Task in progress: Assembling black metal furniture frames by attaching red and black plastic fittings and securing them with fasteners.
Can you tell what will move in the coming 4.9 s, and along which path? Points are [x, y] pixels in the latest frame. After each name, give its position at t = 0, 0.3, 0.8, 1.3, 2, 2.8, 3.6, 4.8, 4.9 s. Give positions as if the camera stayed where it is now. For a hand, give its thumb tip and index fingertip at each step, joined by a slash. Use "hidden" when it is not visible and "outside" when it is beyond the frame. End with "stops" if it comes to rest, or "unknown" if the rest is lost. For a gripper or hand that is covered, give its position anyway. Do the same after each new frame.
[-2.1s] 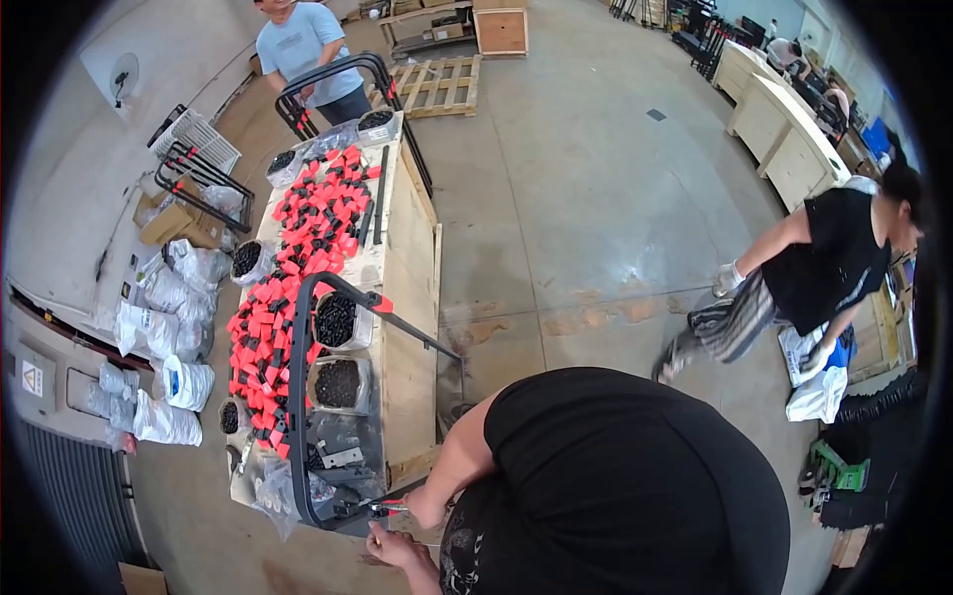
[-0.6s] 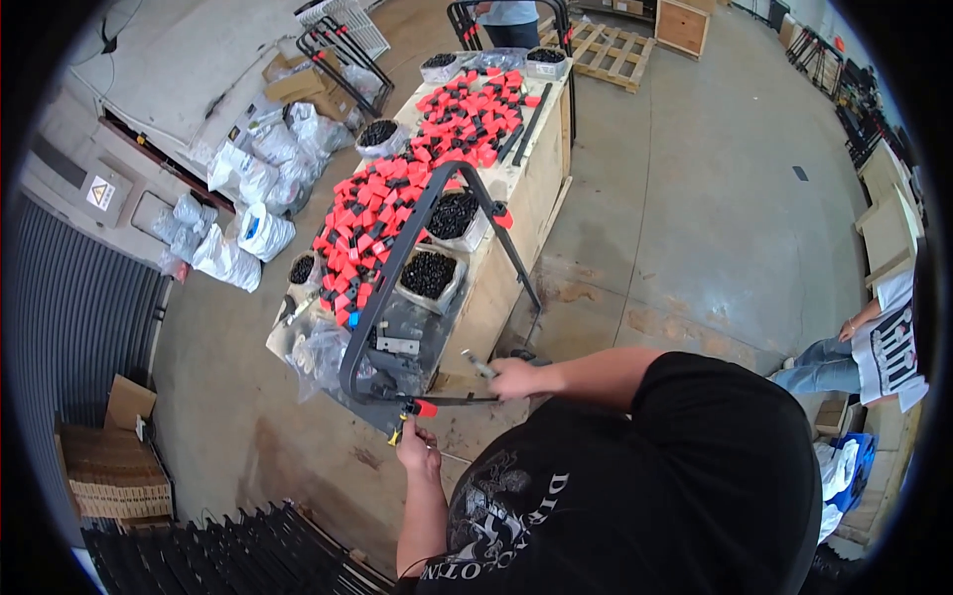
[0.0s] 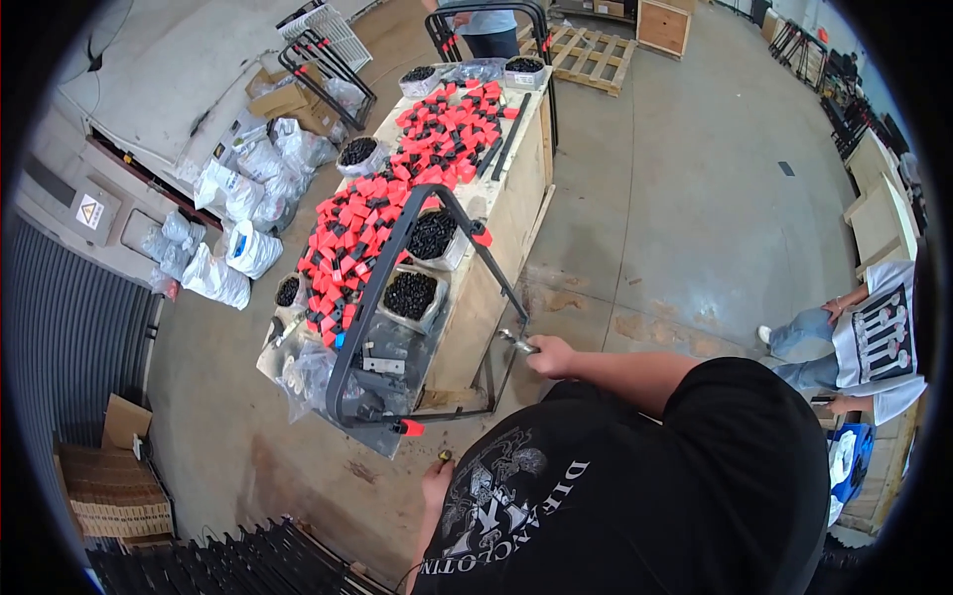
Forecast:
silver ratchet wrench: [520, 344] [476, 337] [494, 255] [469, 264] [486, 251] [488, 258] hidden [484, 260] [496, 266]
yellow and black T-handle hex key: [444, 458] [458, 344] [524, 229] [508, 218] [482, 231] [482, 230] hidden [474, 222] [474, 219]
left hand: [448, 460]/[453, 466] [466, 357]/[470, 360] [511, 249]/[515, 250] [480, 259]/[475, 260] [484, 239]/[486, 240] [508, 256]/[503, 264] [501, 269]/[498, 269] [479, 243]/[482, 243] [488, 250]/[486, 249]
right hand: [528, 359]/[525, 349] [480, 349]/[488, 354] [520, 237]/[504, 246] [511, 216]/[508, 217] [483, 213]/[485, 225] [478, 217]/[496, 233] [468, 240]/[478, 239] [471, 232]/[482, 225] [471, 230]/[482, 222]

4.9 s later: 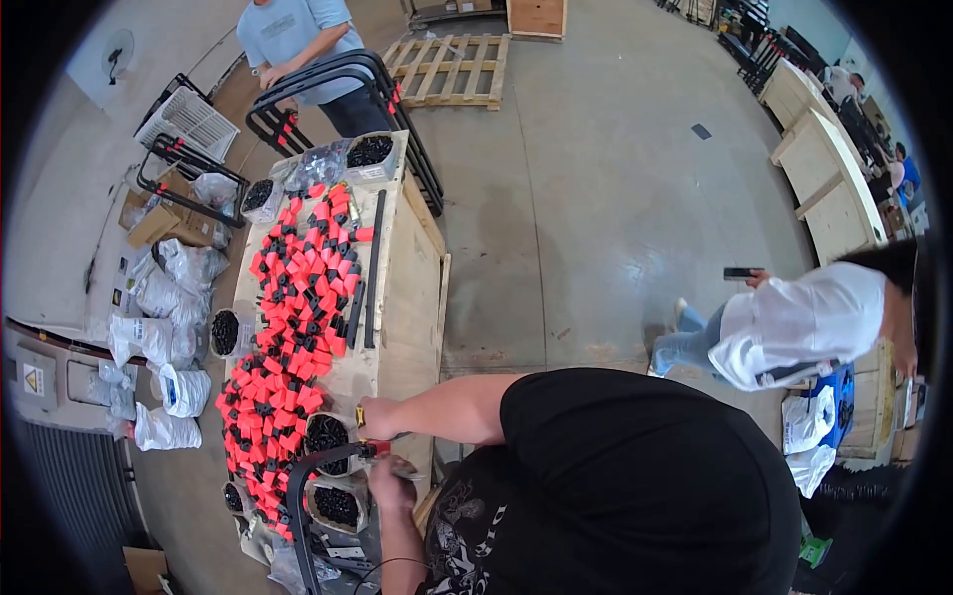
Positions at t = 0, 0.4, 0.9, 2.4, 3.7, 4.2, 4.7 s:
silver ratchet wrench: [401, 470] [365, 476] hidden [384, 455] [552, 568] [540, 563] [474, 567]
left hand: [386, 457]/[384, 453] [367, 455]/[371, 455] [414, 440]/[421, 445] [408, 436]/[393, 443] [559, 556]/[567, 553] [543, 552]/[550, 550] [490, 558]/[494, 561]
right hand: [361, 436]/[370, 410] [368, 432]/[379, 405] [372, 423]/[379, 412] [411, 411]/[419, 407] [381, 412]/[358, 390] [377, 418]/[361, 407] [374, 427]/[365, 408]

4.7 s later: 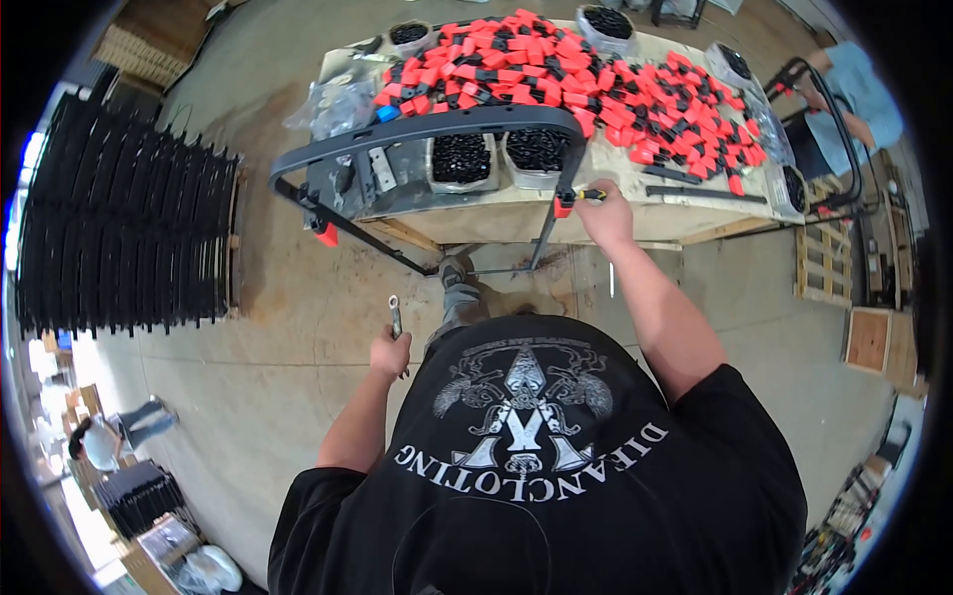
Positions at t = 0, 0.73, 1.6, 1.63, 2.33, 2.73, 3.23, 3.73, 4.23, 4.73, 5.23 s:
black metal U-shaped frame with red fittings: [432, 128] [432, 128] [432, 128] [432, 128] [432, 128] [420, 142] [438, 146] [436, 147] [433, 147] [446, 140] [436, 141]
silver ratchet wrench: [396, 324] [410, 195] hidden hidden hidden [410, 180] stops
yellow and black T-handle hex key: [593, 195] hidden [430, 166] [429, 168] [429, 176] stops
left hand: [406, 338]/[399, 341] [421, 213]/[417, 207] [351, 293]/[354, 300] [349, 299]/[352, 306] [383, 332]/[383, 340] [342, 237]/[323, 236] [341, 225]/[322, 222] [341, 220]/[328, 220] [351, 222]/[343, 224] [347, 223]/[353, 236] [339, 248]/[345, 242]
right hand: [579, 202]/[595, 191] [589, 330]/[590, 328] [430, 166]/[432, 173] [431, 172]/[433, 178] [452, 222]/[457, 226] [573, 281]/[574, 284] [557, 215]/[580, 211] [552, 200]/[572, 204] [549, 214]/[559, 217] [558, 198]/[549, 209] [558, 195]/[551, 216]

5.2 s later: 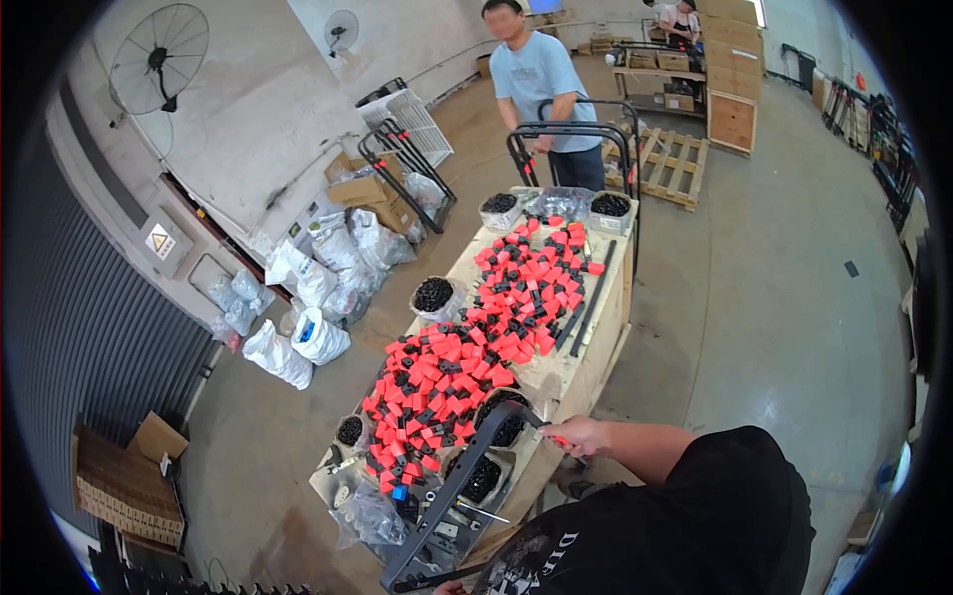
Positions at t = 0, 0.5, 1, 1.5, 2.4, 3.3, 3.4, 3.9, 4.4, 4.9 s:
black metal U-shaped frame with red fittings: [450, 488] [446, 486] [447, 490] [445, 493] [468, 490] [451, 506] [449, 511] [432, 518] stops
left hand: [466, 591]/[464, 585] [441, 581]/[450, 584] [445, 582]/[449, 591] [454, 582]/[437, 588] [464, 577]/[452, 575] [471, 588]/[457, 587] [459, 592]/[446, 588] [369, 522]/[364, 521] [377, 528]/[367, 525] [340, 543]/[340, 532]
right hand: [537, 430]/[549, 442] [542, 427]/[550, 437] [536, 431]/[553, 437] [543, 446]/[562, 444] [558, 435]/[558, 414] [348, 443]/[352, 438] [364, 463]/[368, 455] [405, 486]/[405, 477] [409, 493]/[413, 486] [406, 485]/[406, 474]

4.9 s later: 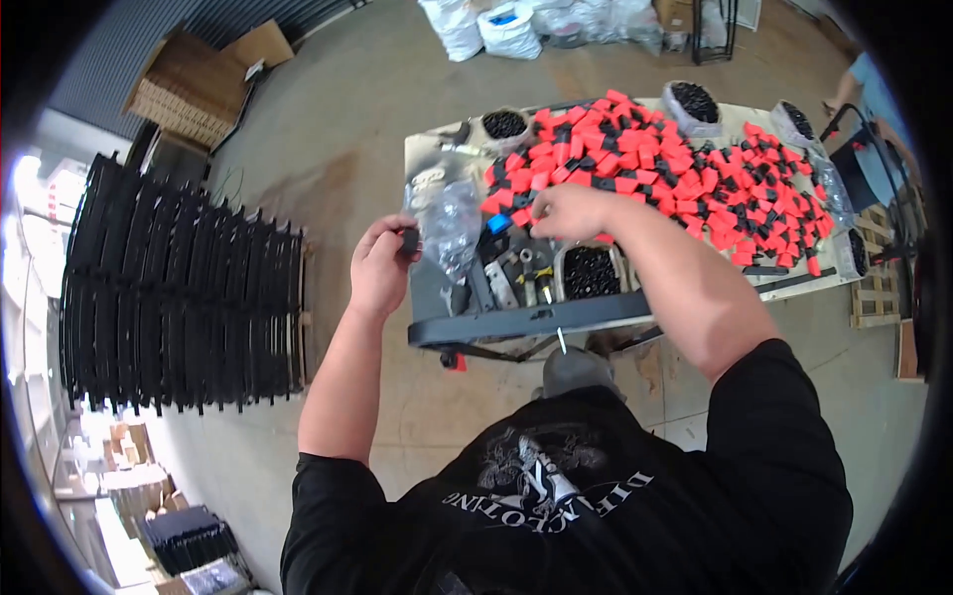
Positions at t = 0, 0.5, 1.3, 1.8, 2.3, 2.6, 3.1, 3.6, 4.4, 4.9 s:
small red and black switch insert: [408, 241] [498, 312] [512, 298] [517, 307] [521, 305] [522, 308] [522, 307] [521, 308] hidden hidden
left hand: [402, 236]/[414, 224] [507, 322]/[501, 296] [541, 327]/[532, 300] [524, 324]/[526, 307] [527, 323]/[528, 299] [525, 325]/[521, 317] [523, 321]/[525, 311] [523, 325]/[522, 309] [621, 333]/[602, 303] [631, 310]/[604, 276]
right hand: [537, 235]/[542, 222] [535, 230]/[538, 217] [537, 228]/[541, 217] [534, 227]/[537, 211] [536, 227]/[538, 211] [535, 226]/[537, 209] [535, 226]/[539, 212] [534, 227]/[538, 212] [540, 216]/[546, 209] [548, 209]/[546, 202]

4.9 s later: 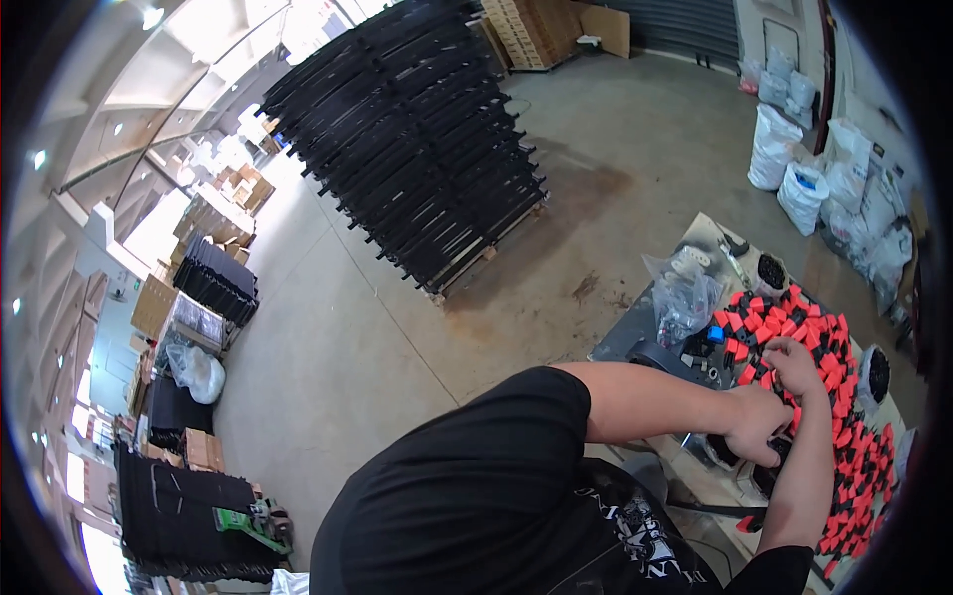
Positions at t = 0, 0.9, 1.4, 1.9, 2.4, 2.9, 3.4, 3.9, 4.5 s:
black metal U-shaped frame with red fittings: [715, 402] [715, 402] [715, 402] [663, 466] [747, 524] [833, 553] [865, 505] [851, 532] [851, 532]
small red and black switch insert: hidden hidden [671, 452] [653, 474] [653, 474] [653, 474] [653, 474] hidden hidden
left hand: [767, 463]/[768, 429] [730, 406]/[728, 391] [675, 456]/[682, 443] [605, 454]/[605, 445] [767, 570]/[771, 562] unknown
right hand: [766, 359]/[766, 353] [774, 355]/[773, 351] [727, 390]/[731, 390] [802, 456]/[815, 434] unknown

